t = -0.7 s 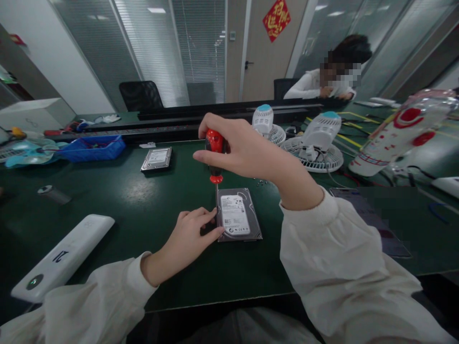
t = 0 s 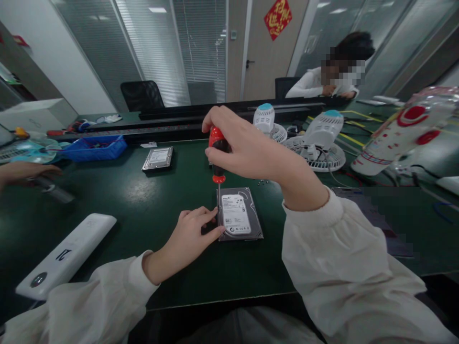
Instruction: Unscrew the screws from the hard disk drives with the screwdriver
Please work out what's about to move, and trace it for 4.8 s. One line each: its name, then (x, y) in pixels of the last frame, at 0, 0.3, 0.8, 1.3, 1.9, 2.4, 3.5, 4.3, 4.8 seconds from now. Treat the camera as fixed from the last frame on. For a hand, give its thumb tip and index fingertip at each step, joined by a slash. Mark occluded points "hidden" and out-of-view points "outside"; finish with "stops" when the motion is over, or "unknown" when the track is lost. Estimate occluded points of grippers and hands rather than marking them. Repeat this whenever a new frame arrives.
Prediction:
right hand: (210, 148)/(204, 138) (208, 151)/(199, 135) (210, 145)/(196, 136) (209, 153)/(202, 139) (200, 152)/(205, 141) (200, 147)/(210, 142) (209, 150)/(209, 133) (206, 146)/(212, 151) (207, 152)/(203, 142)

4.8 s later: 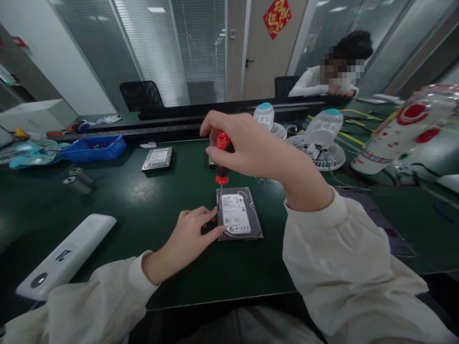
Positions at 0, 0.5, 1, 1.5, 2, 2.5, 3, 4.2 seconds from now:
right hand: (206, 152)/(201, 142) (210, 155)/(200, 140) (209, 149)/(203, 153) (203, 149)/(197, 148) (198, 150)/(198, 144) (198, 153)/(197, 147) (204, 149)/(199, 145) (204, 150)/(198, 141)

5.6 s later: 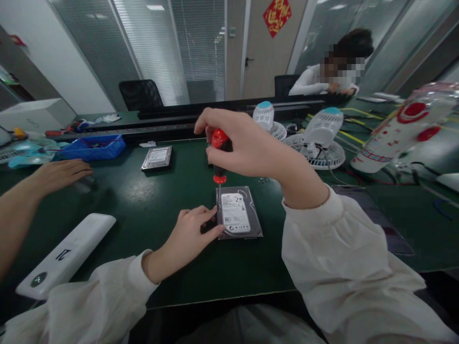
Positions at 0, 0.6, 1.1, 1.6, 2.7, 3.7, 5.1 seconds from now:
right hand: (207, 149)/(196, 142) (212, 152)/(206, 145) (208, 149)/(199, 142) (200, 148)/(198, 132) (200, 150)/(196, 149) (204, 148)/(202, 146) (207, 147)/(203, 136)

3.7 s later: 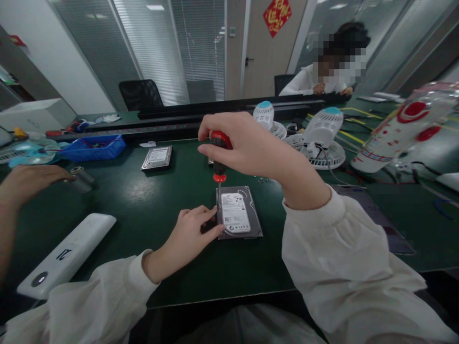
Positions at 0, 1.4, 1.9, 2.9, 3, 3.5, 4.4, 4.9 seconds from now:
right hand: (204, 148)/(202, 146) (206, 147)/(203, 136) (210, 150)/(200, 138) (200, 150)/(198, 142) (203, 149)/(197, 133) (203, 150)/(201, 126) (202, 153)/(204, 149) (202, 149)/(198, 148)

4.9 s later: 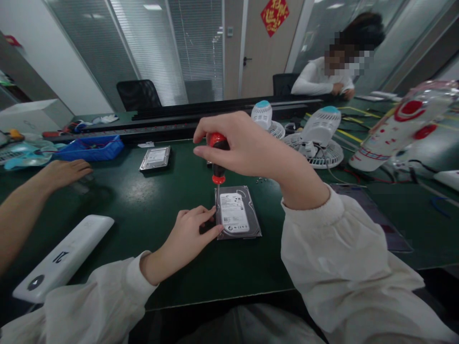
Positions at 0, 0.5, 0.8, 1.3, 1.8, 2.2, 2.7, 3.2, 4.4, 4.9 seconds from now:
red and black screwdriver: (218, 168) (218, 167) (218, 169) (224, 165) (277, 171) (281, 222) (274, 232) (274, 239) stops
right hand: (200, 149)/(196, 148) (205, 155)/(198, 141) (200, 158)/(201, 147) (209, 146)/(215, 146) (271, 175)/(263, 174) (284, 241)/(273, 236) (260, 235)/(258, 230) (219, 205)/(219, 207) stops

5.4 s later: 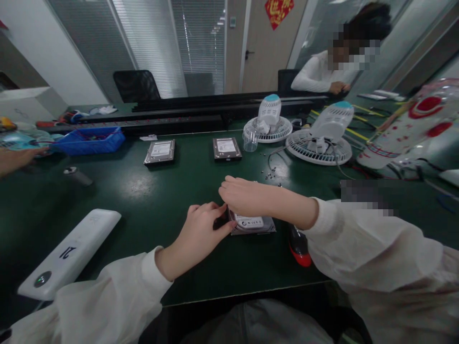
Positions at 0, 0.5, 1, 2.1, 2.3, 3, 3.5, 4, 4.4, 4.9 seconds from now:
red and black screwdriver: (296, 236) (296, 236) (296, 236) (296, 236) (297, 231) hidden (256, 109) (246, 130) (242, 134) (241, 136)
left hand: (231, 221)/(230, 215) (232, 221)/(231, 215) (232, 221)/(231, 215) (230, 216)/(229, 213) (228, 211)/(227, 210) (226, 187)/(220, 182) (230, 191)/(225, 185) stops
right hand: (228, 203)/(229, 202) (228, 202)/(230, 204) (226, 204)/(233, 206) (299, 200)/(284, 204) (326, 250)/(282, 238) (412, 179)/(418, 125) (262, 99)/(277, 93) (252, 120)/(263, 117) (246, 124)/(254, 120) (248, 124)/(256, 120)

